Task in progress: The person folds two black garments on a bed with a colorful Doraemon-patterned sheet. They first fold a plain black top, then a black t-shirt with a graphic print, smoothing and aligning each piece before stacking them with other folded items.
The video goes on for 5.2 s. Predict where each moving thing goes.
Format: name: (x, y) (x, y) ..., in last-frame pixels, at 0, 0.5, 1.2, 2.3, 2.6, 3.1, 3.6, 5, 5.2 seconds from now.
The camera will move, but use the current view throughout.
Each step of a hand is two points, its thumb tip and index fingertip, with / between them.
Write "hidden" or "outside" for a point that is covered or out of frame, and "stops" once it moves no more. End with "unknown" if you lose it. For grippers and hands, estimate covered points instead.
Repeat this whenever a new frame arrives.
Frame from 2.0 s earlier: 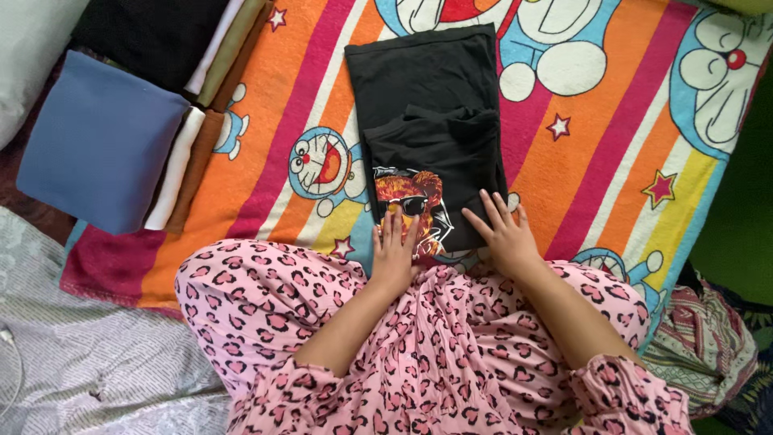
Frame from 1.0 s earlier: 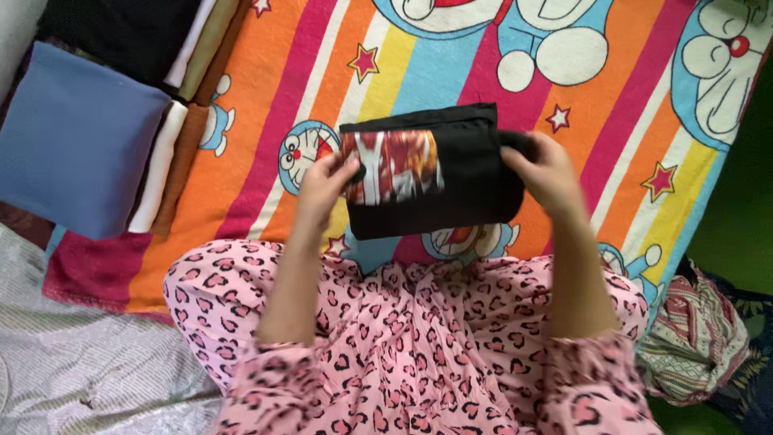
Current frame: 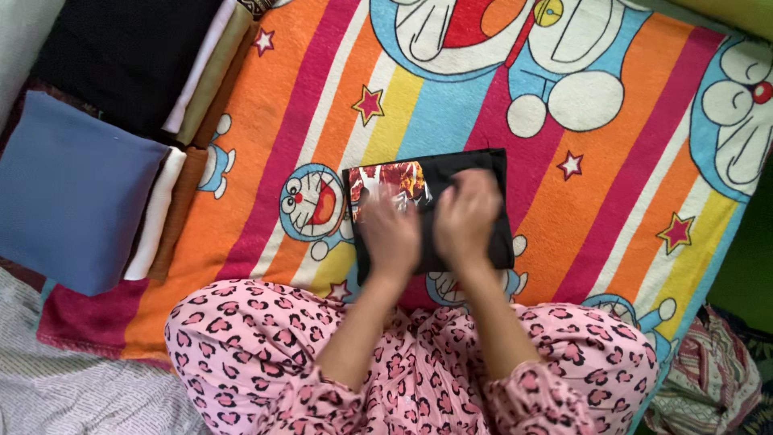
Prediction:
black graphic-print t-shirt: (428, 211) (427, 220) (429, 211) (256, 95) stops
plain black folded top: (127, 58) (127, 58) (127, 58) (127, 58) (127, 58) (113, 33) (69, 13) (311, 128) (313, 119)
left hand: (410, 207)/(389, 188) (404, 215)/(382, 180) (381, 247)/(355, 230) (262, 170)/(253, 159) (232, 159)/(233, 148) (224, 148)/(233, 144) (208, 140)/(238, 113) (338, 182)/(308, 143) (322, 174)/(295, 147)
right hand: (448, 191)/(461, 178) (450, 197)/(475, 164) (479, 229)/(518, 219) (317, 71)/(326, 36) (221, 49)/(231, 48) (181, 20)/(222, 22) (164, 20)/(155, 8) (360, 114)/(374, 70) (372, 94)/(402, 56)

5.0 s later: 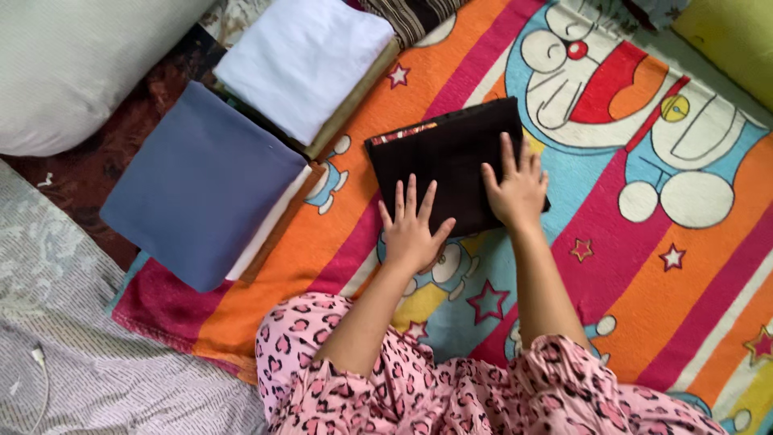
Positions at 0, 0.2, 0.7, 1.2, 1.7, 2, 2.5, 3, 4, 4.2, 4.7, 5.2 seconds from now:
stack of white, olive and brown folded clothes: (307, 66) (307, 66) (307, 66) (304, 58) (297, 17) (466, 155) (477, 176) (477, 177) (374, 29) (315, 33) (303, 56) (303, 56)
left hand: (453, 222)/(433, 181) (435, 210)/(412, 181) (348, 186)/(352, 181) (358, 185)/(357, 179) (357, 178)/(375, 170) (367, 185)/(410, 179) (393, 207)/(405, 190) (398, 210)/(371, 194) (306, 127)/(303, 112) (274, 121)/(276, 120) (274, 139)/(258, 127) (329, 183)/(306, 173)
right hand: (482, 165)/(505, 132) (493, 150)/(532, 125) (351, 75)/(352, 99) (343, 68)/(348, 74) (386, 17)/(401, 1) (495, 197)/(489, 182) (492, 211)/(490, 199) (539, 218)/(530, 206) (497, 33)/(467, 17) (423, 23)/(395, 21) (409, 48)/(416, 51) (269, 83)/(267, 41)

